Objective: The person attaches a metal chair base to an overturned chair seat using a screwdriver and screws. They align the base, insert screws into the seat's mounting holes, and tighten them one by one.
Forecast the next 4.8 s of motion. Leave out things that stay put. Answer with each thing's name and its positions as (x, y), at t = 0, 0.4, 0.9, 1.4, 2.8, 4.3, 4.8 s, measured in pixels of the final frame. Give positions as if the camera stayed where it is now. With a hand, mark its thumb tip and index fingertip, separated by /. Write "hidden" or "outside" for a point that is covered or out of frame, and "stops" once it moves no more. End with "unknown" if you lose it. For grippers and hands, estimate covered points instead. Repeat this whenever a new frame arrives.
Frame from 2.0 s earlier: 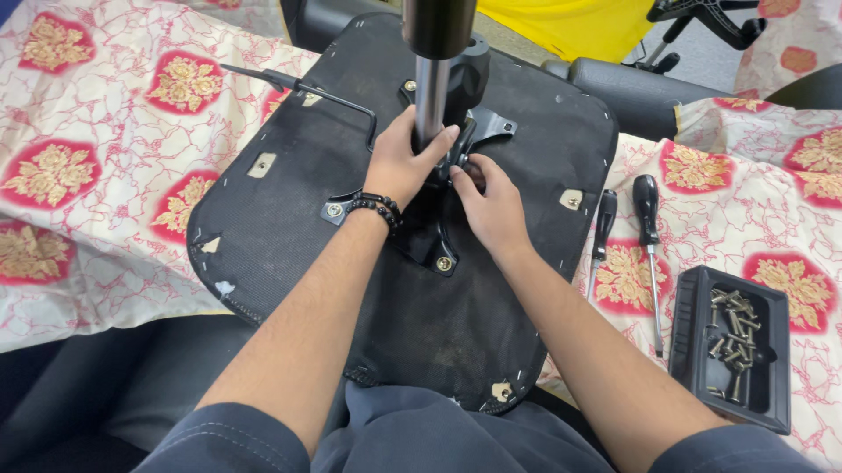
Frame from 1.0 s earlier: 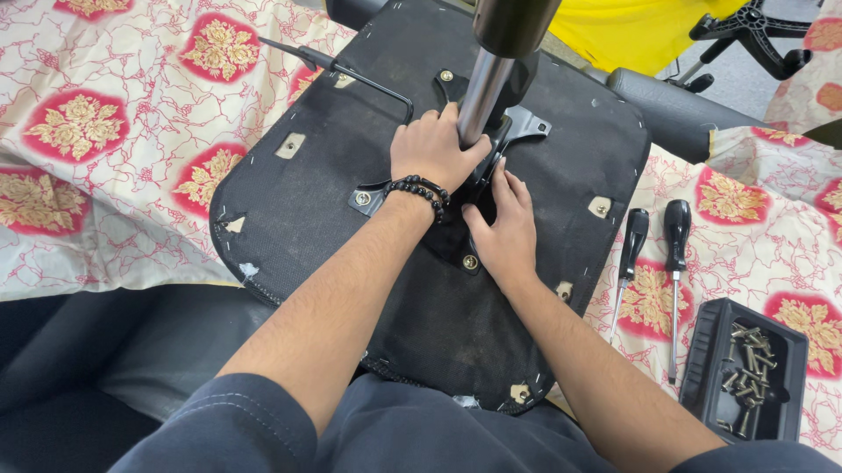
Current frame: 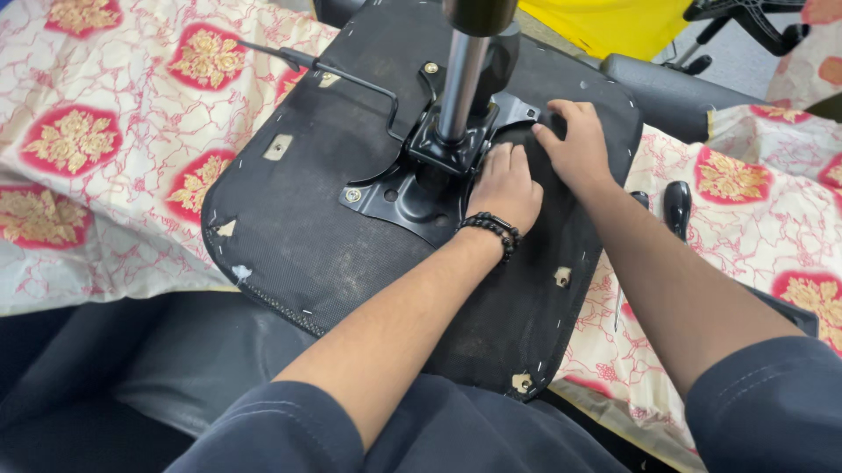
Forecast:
left hand: (531, 181)/(518, 144) (545, 192)/(513, 142) (548, 194)/(515, 142) (549, 194)/(517, 138) (548, 199)/(520, 143) (556, 217)/(540, 164) (556, 216)/(539, 161)
right hand: (538, 128)/(549, 107) (535, 119)/(533, 125) (529, 120)/(539, 110) (531, 122)/(527, 114) (530, 120)/(550, 96) (638, 307)/(639, 302) (763, 355)/(767, 350)

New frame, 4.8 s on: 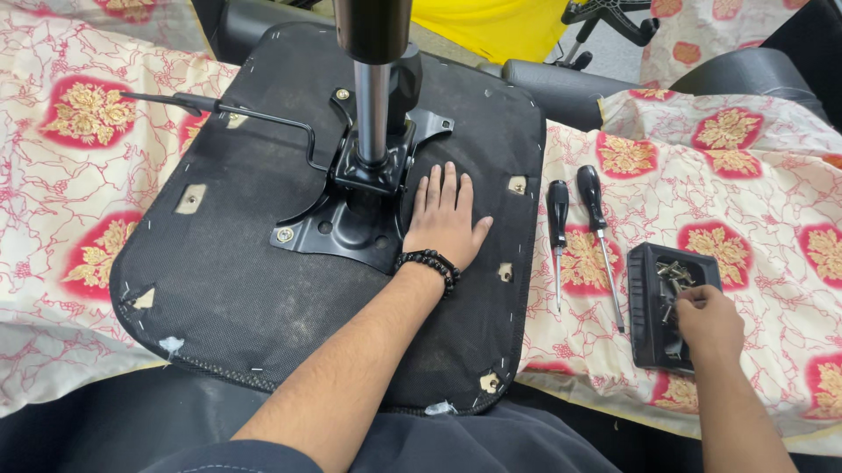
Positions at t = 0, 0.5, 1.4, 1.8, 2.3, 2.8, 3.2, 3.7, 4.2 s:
silver screw: hidden (665, 298) (552, 241) (533, 242) (525, 239) (590, 260) (685, 288) hidden hidden
silver screw: hidden hidden hidden hidden hidden (686, 280) (700, 304) (700, 317) (632, 252)
left hand: (488, 220)/(463, 173) (488, 221)/(463, 175) (550, 260)/(561, 236) (541, 249)/(530, 241) (531, 247)/(523, 239) (593, 265)/(591, 256) (683, 296)/(683, 285) (683, 291)/(691, 280) (612, 208)/(612, 197)
right hand: (684, 305)/(686, 301) (667, 311)/(670, 302) (566, 242)/(564, 239) (644, 253)/(644, 246) (678, 277)/(693, 274) (686, 287)/(695, 283) (725, 288)/(713, 281) (727, 300)/(722, 290) (652, 219)/(655, 212)

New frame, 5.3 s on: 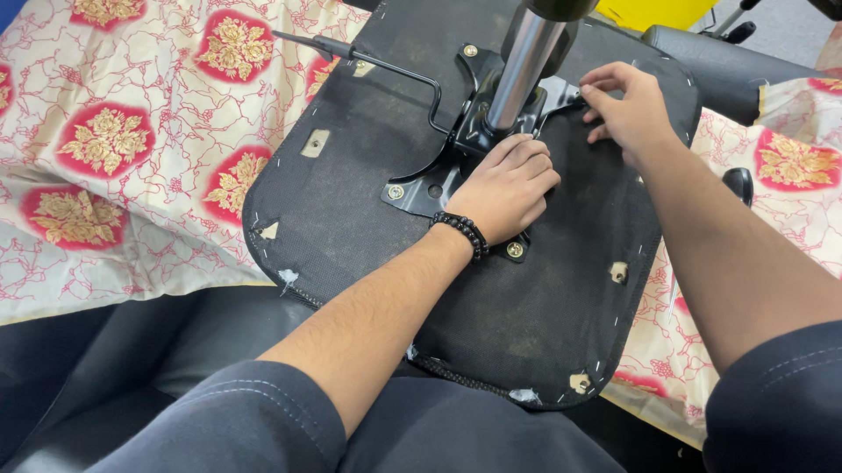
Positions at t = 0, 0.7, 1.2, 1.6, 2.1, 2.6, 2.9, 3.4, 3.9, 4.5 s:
right hand: (585, 90)/(585, 82) (575, 89)/(591, 88) (575, 74)/(589, 94) (580, 91)/(586, 86) (580, 92)/(595, 92) (573, 87)/(595, 90) (574, 94)/(591, 93) (574, 87)/(595, 90) (567, 88)/(583, 98) (690, 176)/(697, 186)

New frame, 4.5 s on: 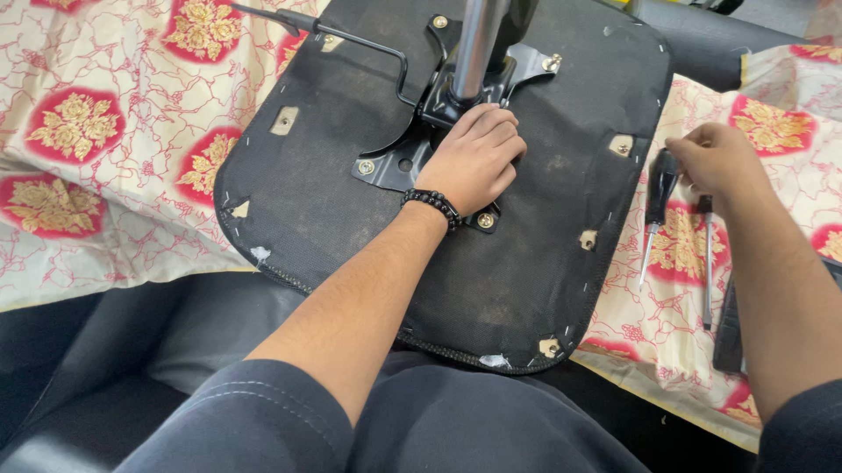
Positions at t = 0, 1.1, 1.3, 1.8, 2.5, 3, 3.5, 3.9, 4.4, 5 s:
shorter black-handled screwdriver: (657, 210) (654, 106) (676, 62) (684, 22) (690, 8) (691, 9) outside outside outside outside
left hand: (512, 160)/(515, 153) (560, 109)/(557, 98) (559, 86)/(558, 68) (547, 77)/(547, 64) (555, 70)/(552, 66) (556, 69)/(553, 68) (563, 59)/(573, 36) (591, 36)/(579, 42) (594, 47)/(576, 53) (593, 44)/(583, 41)
right hand: (668, 142)/(675, 153) (657, 81)/(650, 90) (643, 52)/(654, 48) (660, 13)/outside (642, 17)/(690, 1) (645, 18)/(691, 3) outside outside outside outside

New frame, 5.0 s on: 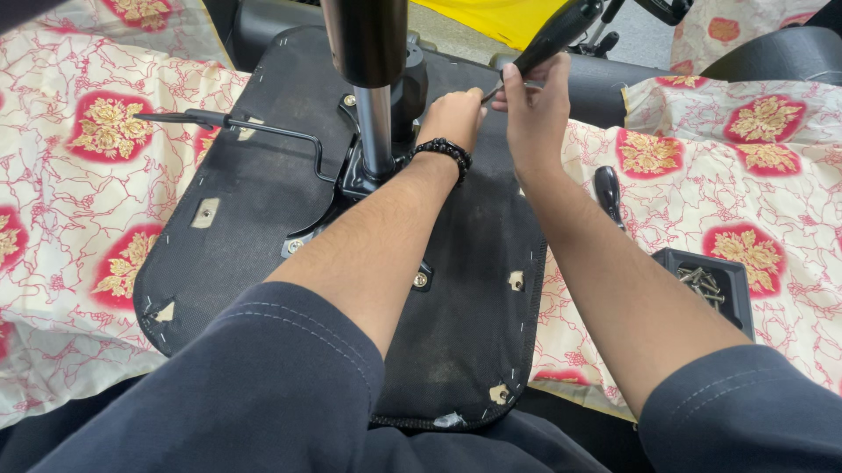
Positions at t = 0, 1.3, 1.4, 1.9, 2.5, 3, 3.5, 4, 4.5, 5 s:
shorter black-handled screwdriver: (535, 55) (518, 66) (520, 73) (513, 61) (512, 60) (499, 61) (494, 56) (494, 57) (500, 63) (514, 77)
left hand: (482, 109)/(473, 106) (465, 111)/(469, 114) (467, 111)/(468, 114) (474, 111)/(466, 114) (475, 111)/(470, 110) (473, 103)/(471, 101) (471, 104)/(472, 99) (467, 107)/(472, 109) (468, 115)/(456, 111) (462, 144)/(456, 130)
right hand: (508, 65)/(527, 59) (484, 71)/(499, 67) (487, 74)/(504, 72) (482, 75)/(497, 67) (485, 69)/(502, 59) (473, 79)/(484, 63) (471, 79)/(480, 54) (467, 74)/(490, 49) (481, 82)/(499, 50) (483, 83)/(510, 64)

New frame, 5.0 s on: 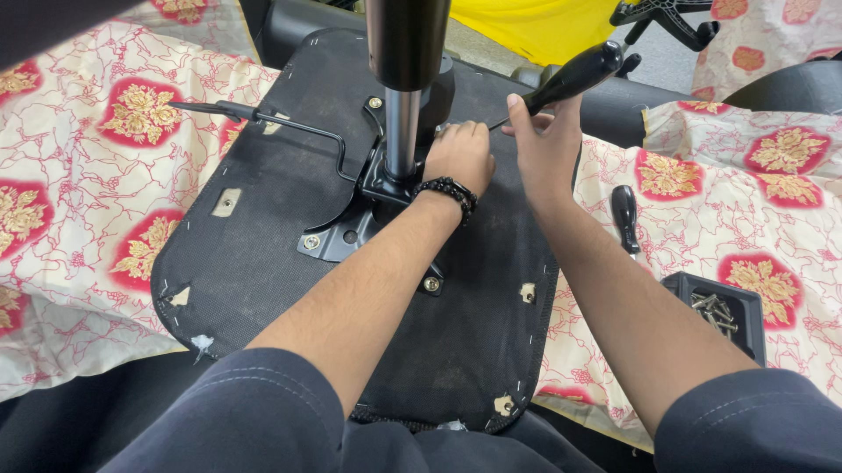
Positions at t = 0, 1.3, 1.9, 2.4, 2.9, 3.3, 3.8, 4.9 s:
shorter black-handled screwdriver: (546, 95) (539, 79) (535, 71) (538, 76) (536, 82) (531, 85) (534, 89) (553, 91)
left hand: (487, 156)/(481, 143) (493, 119)/(497, 121) (501, 117)/(493, 119) (497, 119)/(490, 122) (497, 120)/(495, 121) (496, 126)/(492, 124) (494, 131)/(492, 128) (528, 127)/(518, 111)
right hand: (514, 98)/(543, 81) (507, 86)/(528, 73) (547, 73)/(592, 2) (553, 59)/(578, 6) (546, 94)/(552, 40) (536, 66)/(566, 60) (539, 84)/(567, 63) (553, 73)/(576, 75)

